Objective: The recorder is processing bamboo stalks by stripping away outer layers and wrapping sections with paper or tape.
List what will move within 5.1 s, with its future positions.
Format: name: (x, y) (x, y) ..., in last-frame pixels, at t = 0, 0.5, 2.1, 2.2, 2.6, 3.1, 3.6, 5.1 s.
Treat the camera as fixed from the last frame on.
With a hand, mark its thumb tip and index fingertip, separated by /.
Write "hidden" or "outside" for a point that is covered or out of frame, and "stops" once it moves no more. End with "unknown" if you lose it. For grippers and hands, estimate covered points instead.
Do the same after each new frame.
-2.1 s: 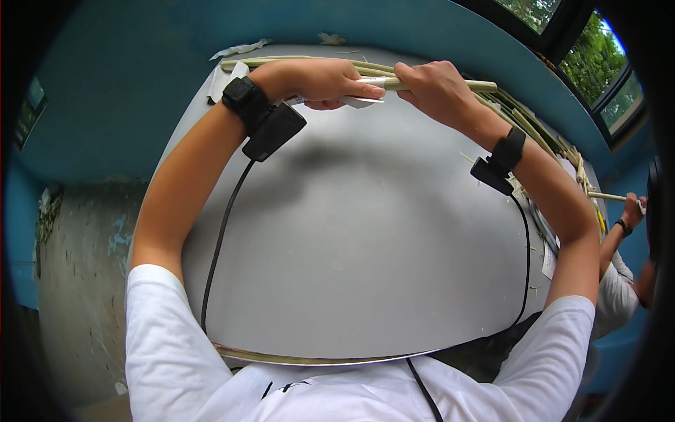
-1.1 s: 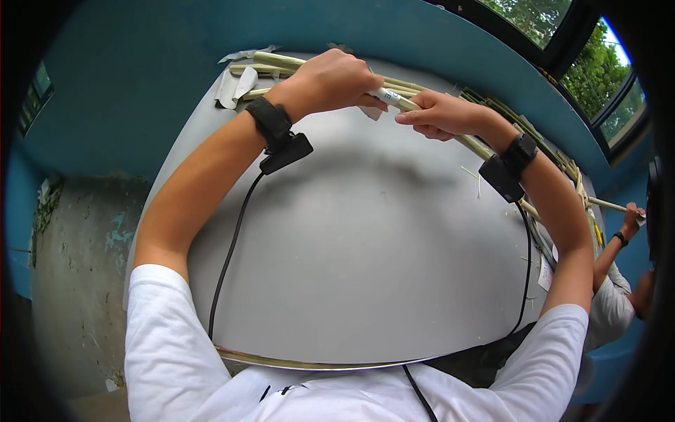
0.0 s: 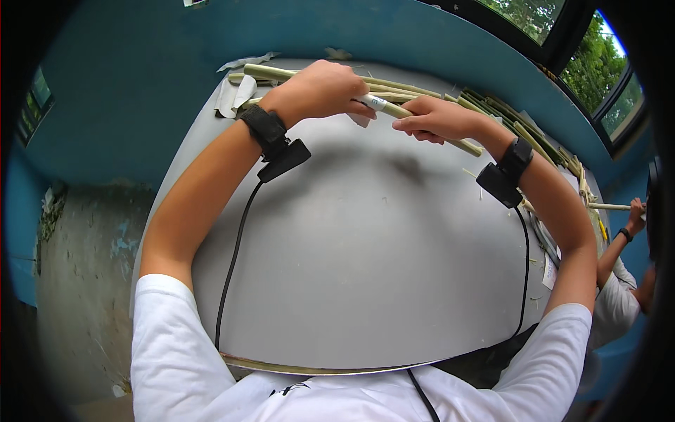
pale green bamboo stalk: (371, 101) (365, 118) (360, 97) (364, 95) (365, 97) (367, 91) (371, 105) (373, 97)
white sandpaper sheet: (364, 108) (352, 129) (355, 106) (359, 100) (357, 101) (359, 94) (363, 112) (365, 102)
left hand: (371, 116)/(344, 105) (378, 133)/(340, 137) (369, 114)/(336, 120) (368, 110)/(336, 113) (365, 110)/(341, 110) (364, 104)/(339, 89) (371, 121)/(340, 108) (369, 112)/(342, 99)
right hand: (394, 121)/(414, 127) (394, 133)/(410, 123) (392, 104)/(408, 97) (392, 105)/(410, 100) (395, 109)/(415, 106) (395, 118)/(418, 131) (400, 127)/(420, 133) (401, 119)/(419, 133)

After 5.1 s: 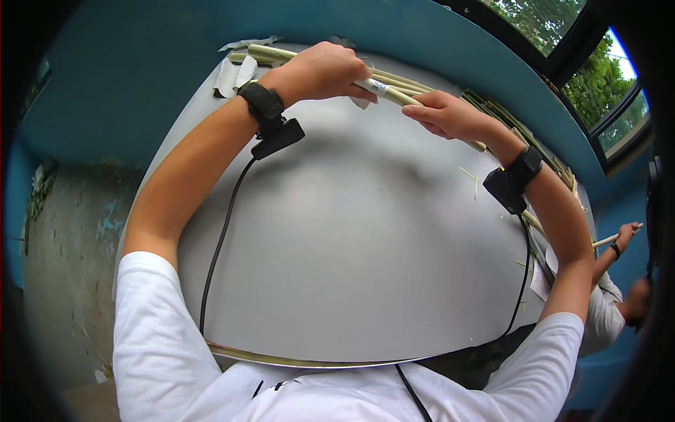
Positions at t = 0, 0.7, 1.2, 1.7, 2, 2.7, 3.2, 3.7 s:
pale green bamboo stalk: (376, 88) (352, 92) (349, 75) (356, 80) (361, 91) (372, 86) (359, 86) (348, 118)
white sandpaper sheet: (366, 92) (350, 99) (348, 84) (350, 85) (366, 98) (376, 92) (360, 95) (352, 127)
left hand: (370, 102)/(344, 87) (365, 114)/(329, 112) (356, 98)/(335, 86) (355, 102)/(336, 85) (376, 112)/(349, 112) (380, 102)/(357, 80) (367, 112)/(343, 101) (362, 140)/(331, 130)
right hand: (402, 112)/(419, 127) (392, 112)/(413, 113) (400, 104)/(418, 120) (410, 114)/(429, 141) (412, 113)/(429, 109) (403, 109)/(416, 126) (385, 113)/(401, 111) (374, 140)/(386, 144)

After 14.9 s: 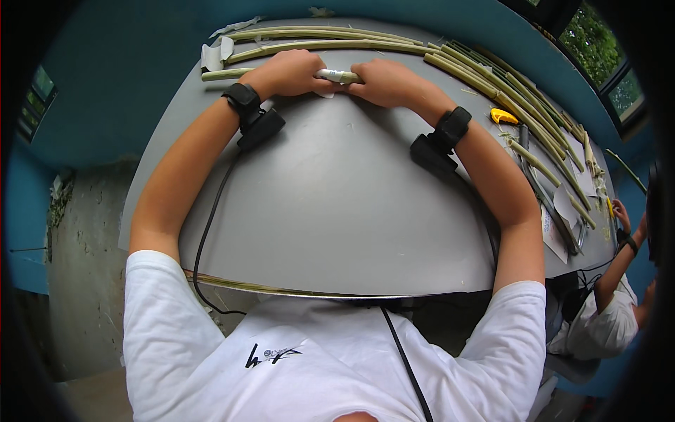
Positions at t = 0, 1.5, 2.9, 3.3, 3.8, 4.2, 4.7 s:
white sandpaper sheet: (327, 79) hidden (303, 69) stops
left hand: (334, 91)/(317, 85) (394, 76)/(342, 39) (377, 26)/(291, 17) (398, 47)/(299, 26) (385, 45)/(299, 30) (393, 53)/(304, 33) outside
right hand: (351, 88)/(360, 84) (373, 92)/(385, 87) outside/(497, 3) (573, 143)/(559, 144) (549, 179)/(540, 178) (558, 174)/(550, 172) (555, 25)/(551, 17)

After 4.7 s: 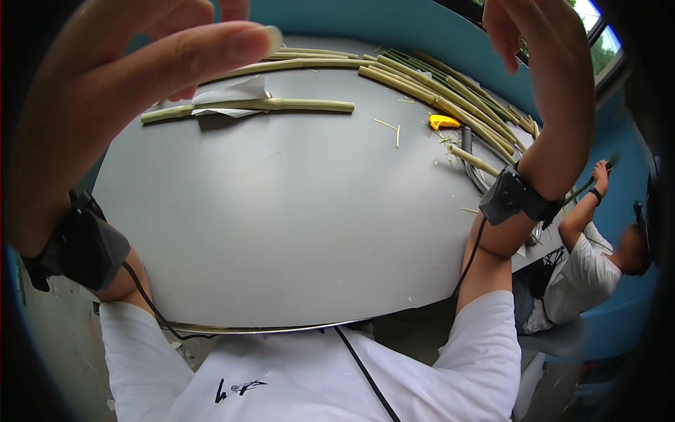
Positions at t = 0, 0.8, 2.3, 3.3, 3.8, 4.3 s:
right hand: (488, 22)/(485, 13) (413, 321)/(411, 328) (367, 310)/(368, 301) (341, 304)/(345, 290) (341, 305)/(346, 285) (345, 300)/(352, 281)

